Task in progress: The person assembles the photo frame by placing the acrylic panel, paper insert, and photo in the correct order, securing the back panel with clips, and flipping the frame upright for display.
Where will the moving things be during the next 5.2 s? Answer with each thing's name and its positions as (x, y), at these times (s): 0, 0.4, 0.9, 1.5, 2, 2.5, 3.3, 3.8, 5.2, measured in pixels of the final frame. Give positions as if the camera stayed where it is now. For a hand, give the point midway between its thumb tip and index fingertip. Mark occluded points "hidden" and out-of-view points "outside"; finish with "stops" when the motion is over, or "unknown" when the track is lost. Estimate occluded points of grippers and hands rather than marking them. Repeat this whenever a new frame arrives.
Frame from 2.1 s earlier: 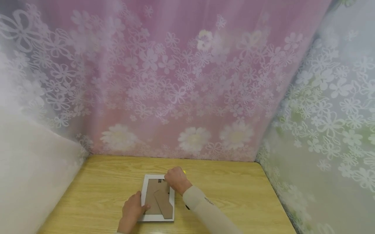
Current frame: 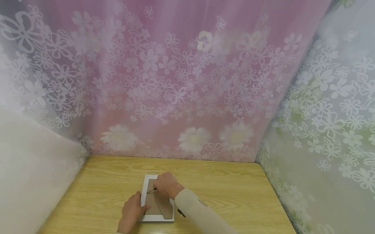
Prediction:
yellow-handled screwdriver: (158, 189) (158, 188) (157, 188) (158, 189) (174, 177) (214, 177) (230, 185) (231, 191) (231, 192)
left hand: (150, 202) (150, 202) (150, 202) (150, 202) (150, 202) (150, 201) (150, 201) (151, 202) (149, 211)
right hand: (163, 188) (164, 188) (163, 189) (163, 188) (178, 178) (217, 179) (235, 186) (232, 187) (215, 191)

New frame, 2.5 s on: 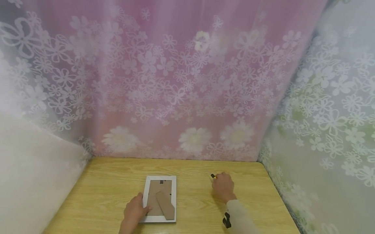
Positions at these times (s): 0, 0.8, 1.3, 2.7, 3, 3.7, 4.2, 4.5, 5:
white photo frame: (160, 199) (160, 199) (160, 199) (161, 200) (162, 200) (162, 195) (173, 191) (180, 192) (183, 198)
yellow-handled screwdriver: (215, 177) (232, 185) (232, 191) stops
left hand: (152, 202) (152, 202) (152, 203) (150, 212) (151, 210) (159, 197) (177, 199) (186, 205) (194, 211)
right hand: (218, 179) (237, 186) (234, 187) (216, 191) (216, 192) (207, 190) (199, 182) (193, 182) (191, 191)

